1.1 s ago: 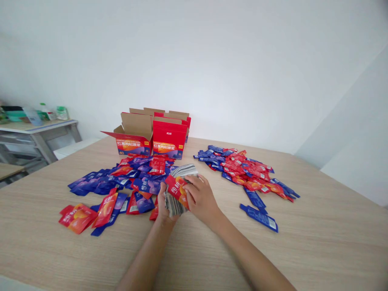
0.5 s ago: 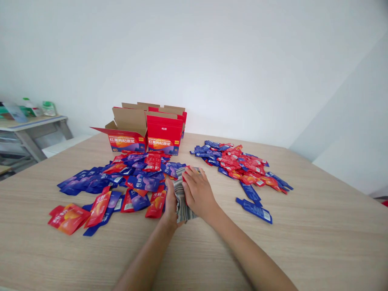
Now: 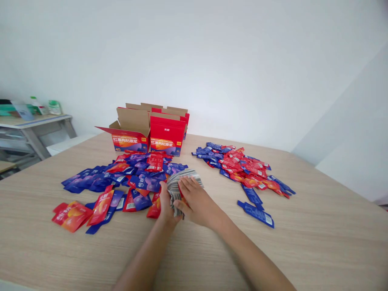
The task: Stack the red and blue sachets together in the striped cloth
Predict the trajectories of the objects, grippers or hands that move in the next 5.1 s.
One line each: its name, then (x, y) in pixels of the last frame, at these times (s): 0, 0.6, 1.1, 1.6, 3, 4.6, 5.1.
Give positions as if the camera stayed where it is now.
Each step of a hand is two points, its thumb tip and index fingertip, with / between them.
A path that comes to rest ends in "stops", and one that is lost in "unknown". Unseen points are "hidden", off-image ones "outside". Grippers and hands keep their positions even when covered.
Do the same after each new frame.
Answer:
striped cloth: (182, 189) (192, 186) (198, 190) (196, 190) (197, 200) (174, 182) (177, 185)
red sachet: (182, 189) (175, 194) (173, 191) (181, 189) (182, 185) (156, 175) (140, 197)
right hand: (173, 203)/(177, 183) (169, 211)/(170, 178) (163, 211)/(168, 184) (176, 194)/(176, 177) (175, 203)/(184, 189) unknown

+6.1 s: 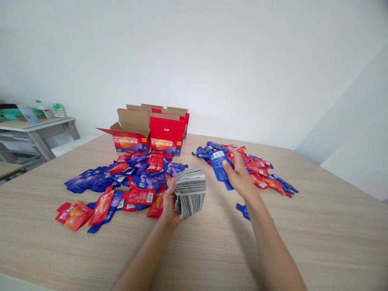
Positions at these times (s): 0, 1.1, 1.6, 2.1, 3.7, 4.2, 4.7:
striped cloth: (190, 192) (180, 195) (175, 186) (195, 188) (178, 180) (196, 190) (200, 195)
blue sachet: (221, 167) (173, 179) (175, 196) (173, 191) (170, 194) (173, 188) (182, 193)
left hand: (176, 177)/(188, 175) (169, 179)/(184, 173) (161, 181)/(173, 174) unknown
right hand: (223, 163)/(224, 153) (179, 190)/(177, 178) (172, 231)/(172, 190) (168, 210)/(171, 181) (180, 209)/(166, 194) (176, 199)/(165, 185) (182, 201)/(175, 187)

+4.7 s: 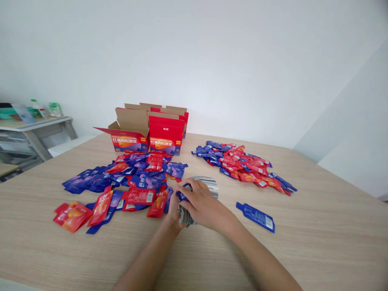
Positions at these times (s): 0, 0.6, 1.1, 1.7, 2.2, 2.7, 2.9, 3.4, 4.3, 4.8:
striped cloth: (200, 194) (192, 203) (195, 202) (190, 184) (189, 181) (186, 180) (186, 196) (185, 183) (187, 184) (197, 191)
blue sachet: (184, 192) (200, 191) (203, 184) (180, 194) (179, 199) (180, 199) (193, 186) (181, 199) (171, 197) (180, 188)
left hand: (183, 186)/(192, 183) (180, 183)/(196, 180) (182, 181)/(199, 178) (167, 182)/(179, 181) (165, 179)/(176, 183) unknown
right hand: (182, 200)/(175, 187) (193, 180)/(189, 174) (199, 172)/(199, 164) (172, 202)/(167, 194) (166, 222)/(170, 196) (170, 214)/(181, 182) (183, 194)/(193, 174) (173, 205)/(184, 184) (165, 216)/(167, 184) (179, 193)/(176, 176)

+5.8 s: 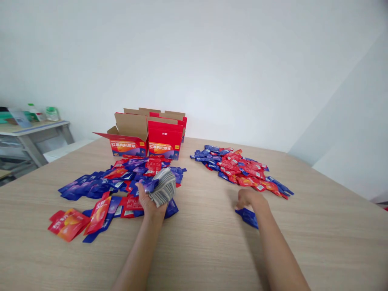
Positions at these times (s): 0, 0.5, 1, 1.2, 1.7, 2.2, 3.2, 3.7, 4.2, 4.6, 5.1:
striped cloth: (163, 188) (185, 195) (183, 194) (182, 192) (181, 190) (182, 189) (190, 193) (190, 192) (193, 192) (192, 204) (183, 204)
blue sachet: (149, 186) (142, 196) stops
blue sachet: (249, 217) (249, 217) (249, 217) (249, 217) (244, 240) (207, 190) outside (193, 220) outside (183, 187) (182, 185)
left hand: (138, 183)/(153, 172) (165, 182)/(183, 180) (164, 182)/(181, 178) (169, 181)/(181, 177) (172, 181)/(179, 176) (171, 180)/(180, 175) (181, 183)/(190, 179) (179, 182)/(188, 177) (183, 183)/(193, 179) (181, 183)/(194, 181) (169, 185)/(184, 180)
right hand: (238, 207)/(239, 202) (236, 203)/(239, 201) (230, 205)/(232, 202) (234, 206)/(236, 203) (241, 216)/(245, 221) (215, 186)/(216, 184) outside (223, 201)/(213, 198) outside (201, 173)/(196, 165) (184, 190)/(184, 182)

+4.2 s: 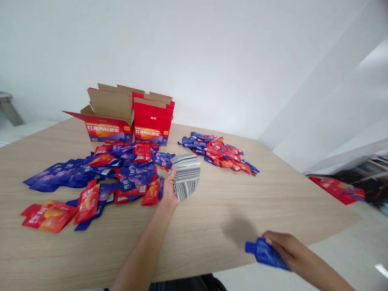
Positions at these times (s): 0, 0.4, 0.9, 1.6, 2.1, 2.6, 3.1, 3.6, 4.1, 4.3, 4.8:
striped cloth: (186, 175) (186, 185) (178, 187) (179, 187) (175, 180) (184, 187) (187, 173) (182, 170) (183, 170) (192, 176) (185, 192)
blue sachet: (268, 254) (191, 167) (183, 167) (179, 164) (185, 174) (184, 163) (168, 174) (168, 173) (168, 169) (176, 166) (180, 164)
left hand: (176, 167)/(185, 163) (176, 168)/(187, 166) (163, 170)/(178, 165) (167, 169)/(181, 163) (162, 168)/(178, 163) (169, 171)/(185, 165) (155, 174)/(172, 166) (152, 174)/(169, 169) (152, 172)/(169, 162) (163, 171)/(180, 164) (163, 171)/(186, 166)
right hand: (262, 239)/(267, 251) (195, 157)/(189, 150) (178, 174)/(177, 167) (178, 173)/(172, 165) (181, 177)/(177, 163) (180, 166)/(176, 156) (169, 182)/(163, 172) (168, 185)/(165, 172) (165, 184)/(164, 169) (170, 173)/(169, 163) (177, 169)/(175, 158)

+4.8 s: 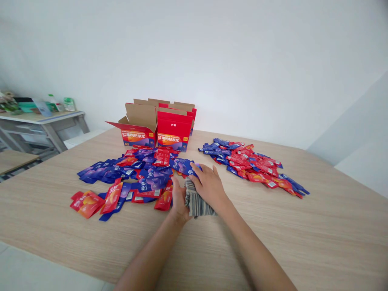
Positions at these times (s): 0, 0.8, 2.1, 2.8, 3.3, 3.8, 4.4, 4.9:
striped cloth: (198, 202) (182, 180) (174, 177) (199, 187) (194, 187) (196, 198) (190, 194) (186, 188)
blue sachet: (192, 171) (189, 181) (161, 169) (156, 175) stops
red sachet: hidden hidden (264, 180) (252, 176) (204, 166) (191, 167) (190, 172) (186, 173)
left hand: (177, 176)/(200, 173) (163, 170)/(182, 165) (155, 169)/(171, 164) (182, 172)/(197, 172) (179, 171)/(193, 169) (182, 173)/(197, 169) (171, 173)/(193, 168) (167, 173)/(189, 168)
right hand: (191, 175)/(190, 164) (191, 189)/(186, 179) (250, 175)/(254, 174) (253, 173)/(256, 173) (208, 164)/(206, 167) (190, 176)/(186, 165) (189, 178)/(184, 172) (188, 183)/(183, 174)

